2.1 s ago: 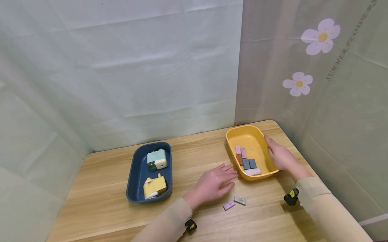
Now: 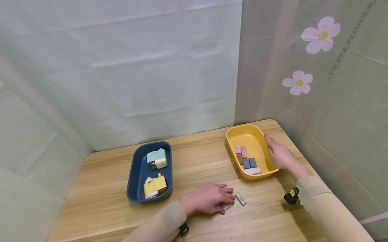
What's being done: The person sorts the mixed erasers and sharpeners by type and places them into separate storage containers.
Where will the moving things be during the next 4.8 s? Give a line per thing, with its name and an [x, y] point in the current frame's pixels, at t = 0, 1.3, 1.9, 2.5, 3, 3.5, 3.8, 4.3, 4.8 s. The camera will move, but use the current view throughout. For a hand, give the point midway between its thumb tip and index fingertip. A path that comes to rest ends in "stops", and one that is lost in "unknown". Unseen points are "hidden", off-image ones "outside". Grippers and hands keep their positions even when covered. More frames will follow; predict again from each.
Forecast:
pink-purple eraser: [227, 206] [228, 195] [233, 185] [238, 177] [242, 169] [243, 164] [245, 161] [247, 155] [251, 155]
left hand: [224, 209] [225, 196] [230, 186] [235, 179] [240, 170] [240, 165] [242, 161] [244, 157] [246, 157]

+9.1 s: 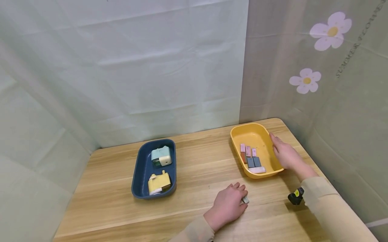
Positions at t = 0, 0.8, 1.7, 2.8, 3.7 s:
grey-green eraser: [245, 200] [241, 195] [240, 182] [240, 166] [241, 143]
left hand: [241, 200] [236, 195] [235, 182] [236, 165] [236, 142]

